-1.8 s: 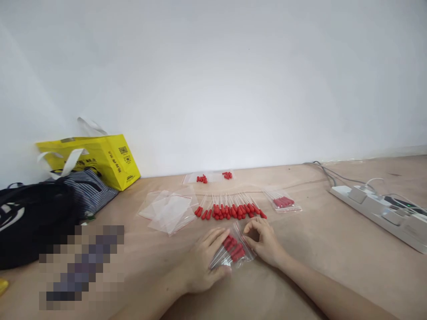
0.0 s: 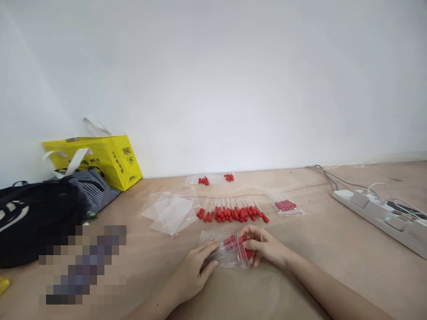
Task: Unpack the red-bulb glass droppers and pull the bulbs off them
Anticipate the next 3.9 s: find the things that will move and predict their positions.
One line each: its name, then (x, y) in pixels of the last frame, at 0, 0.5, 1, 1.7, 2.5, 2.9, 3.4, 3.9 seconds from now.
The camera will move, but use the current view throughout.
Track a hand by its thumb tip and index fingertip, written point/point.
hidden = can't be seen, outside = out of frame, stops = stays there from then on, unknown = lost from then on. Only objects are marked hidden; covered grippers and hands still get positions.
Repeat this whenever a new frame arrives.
bunch of red-bulb droppers: (246, 250) (276, 218) (213, 230) (209, 209) (208, 212) stops
left hand: (216, 263)/(222, 246) (215, 263)/(221, 246) (223, 222)/(224, 232) (221, 209)/(209, 207) (208, 207)/(206, 204) (202, 208)/(201, 211) (219, 259)/(221, 233) (220, 259)/(225, 235)
right hand: (241, 248)/(240, 240) (276, 220)/(277, 215) (222, 245)/(213, 246) (255, 235)/(253, 229) (247, 239)/(242, 242) (245, 241)/(238, 241) (237, 244)/(232, 243) (234, 251)/(236, 246)

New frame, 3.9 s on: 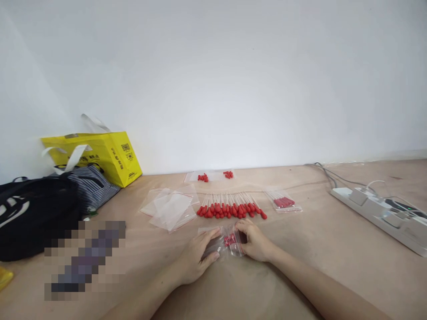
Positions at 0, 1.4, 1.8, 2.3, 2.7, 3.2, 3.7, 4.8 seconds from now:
clear zip bag: (221, 243) (221, 244) (222, 243) (222, 244) (218, 244) (164, 218) (156, 229) (151, 235)
clear zip bag: (283, 201) (283, 201) (283, 201) (283, 201) (279, 200) (282, 201) (291, 198) (228, 252)
bunch of red-bulb droppers: (230, 240) (264, 210) stops
bunch of red-bulb droppers: (285, 204) hidden hidden hidden hidden (283, 204) (292, 198) (232, 252)
bunch of red-bulb droppers: (283, 200) hidden hidden hidden hidden (282, 199) (290, 195) (229, 241)
left hand: (217, 254)/(223, 231) (209, 249)/(204, 229) (208, 248)/(204, 230) (210, 246)/(206, 231) (215, 241)/(209, 235) (161, 212)/(156, 209) (177, 221)/(175, 210) (225, 263)/(229, 237)
right hand: (231, 246)/(234, 242) (269, 213)/(262, 209) (263, 210)/(260, 208) (266, 205)/(264, 207) (278, 201)/(277, 203) (287, 204)/(296, 203) (301, 193)/(300, 198) (244, 249)/(245, 230)

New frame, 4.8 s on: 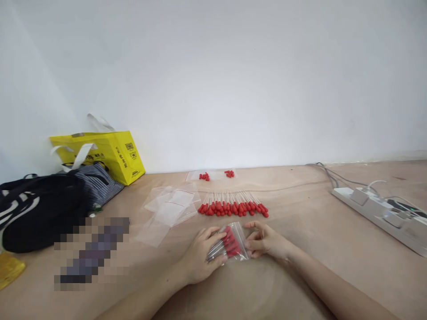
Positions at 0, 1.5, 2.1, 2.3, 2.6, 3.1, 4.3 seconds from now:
clear zip bag: (227, 244) (221, 260) (222, 262) (222, 261) (224, 254) (223, 248) (220, 247)
bunch of red-bulb droppers: (229, 237) (229, 247) (231, 249) (231, 250) (232, 243) (228, 237) (227, 237)
left hand: (225, 258)/(229, 234) (236, 235)/(235, 242) (240, 240)/(234, 246) (241, 241)/(235, 245) (237, 236)/(235, 241) (219, 270)/(223, 235) (221, 260)/(224, 231)
right hand: (244, 245)/(245, 228) (245, 246)/(238, 234) (242, 244)/(243, 247) (242, 244)/(243, 246) (241, 239)/(244, 242) (241, 249)/(241, 249) (236, 262)/(237, 250)

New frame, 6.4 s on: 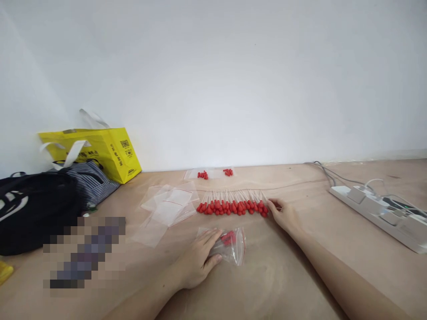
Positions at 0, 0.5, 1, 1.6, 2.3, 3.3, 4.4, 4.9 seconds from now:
clear zip bag: (222, 245) (223, 246) (222, 243) (222, 243) (223, 244) (184, 221) (152, 237) (147, 238)
bunch of red-bulb droppers: (228, 238) (228, 238) (228, 238) (227, 241) (237, 242) (252, 200) (261, 207) (261, 207)
right hand: (269, 202)/(266, 202) (268, 205)/(263, 202) (254, 218)/(252, 219) (232, 247)/(234, 239) (239, 250)/(240, 244) (249, 201)/(248, 194) (252, 241)/(245, 237) (244, 253)/(235, 233)

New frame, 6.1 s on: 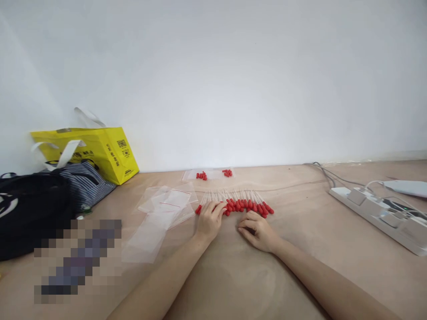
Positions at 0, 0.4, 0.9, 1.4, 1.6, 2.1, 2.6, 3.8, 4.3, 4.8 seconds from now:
red rubber dropper bulb: (223, 208) (214, 232) (224, 229) (225, 229) (226, 231) (215, 227) (213, 226) hidden hidden hidden
glass dropper tube: hidden (231, 225) (231, 228) (231, 228) (232, 230) (236, 228) (232, 221) (243, 229) stops
red rubber dropper bulb: hidden hidden hidden hidden hidden hidden hidden (215, 207) (209, 219) (222, 233)
glass dropper tube: hidden hidden hidden hidden hidden hidden hidden hidden (224, 213) (233, 234)
left hand: (223, 209)/(227, 206) (206, 237)/(213, 233) (224, 233)/(228, 224) (223, 228)/(229, 227) (221, 230)/(228, 230) (215, 228)/(222, 229) (215, 227)/(216, 221) (220, 207)/(213, 210) (207, 221)/(206, 223) (220, 235)/(219, 233)
right hand: (242, 230)/(238, 232) (242, 234)/(237, 219) (234, 229)/(230, 227) (235, 226)/(232, 228) (235, 228)/(232, 230) (237, 229)/(236, 231) (239, 223)/(231, 221) (249, 218)/(247, 221) (246, 222)/(244, 211) (235, 235)/(230, 232)

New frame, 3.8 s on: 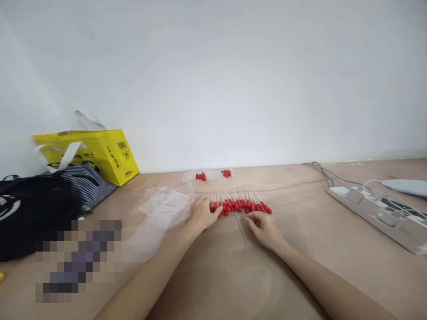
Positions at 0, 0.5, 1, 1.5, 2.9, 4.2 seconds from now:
red rubber dropper bulb: (213, 207) (208, 220) (221, 233) (224, 234) (195, 221) hidden
glass dropper tube: hidden (223, 213) (231, 234) hidden (246, 226) (219, 232)
left hand: (219, 207)/(212, 210) (206, 221)/(204, 223) (219, 235)/(217, 233) (223, 235)/(228, 231) (200, 222)/(202, 220) (229, 205)/(232, 203)
right hand: (247, 218)/(245, 221) (244, 222)/(242, 212) (233, 235)/(229, 232) (231, 234)/(226, 232) (248, 225)/(239, 211) (230, 237)/(227, 223)

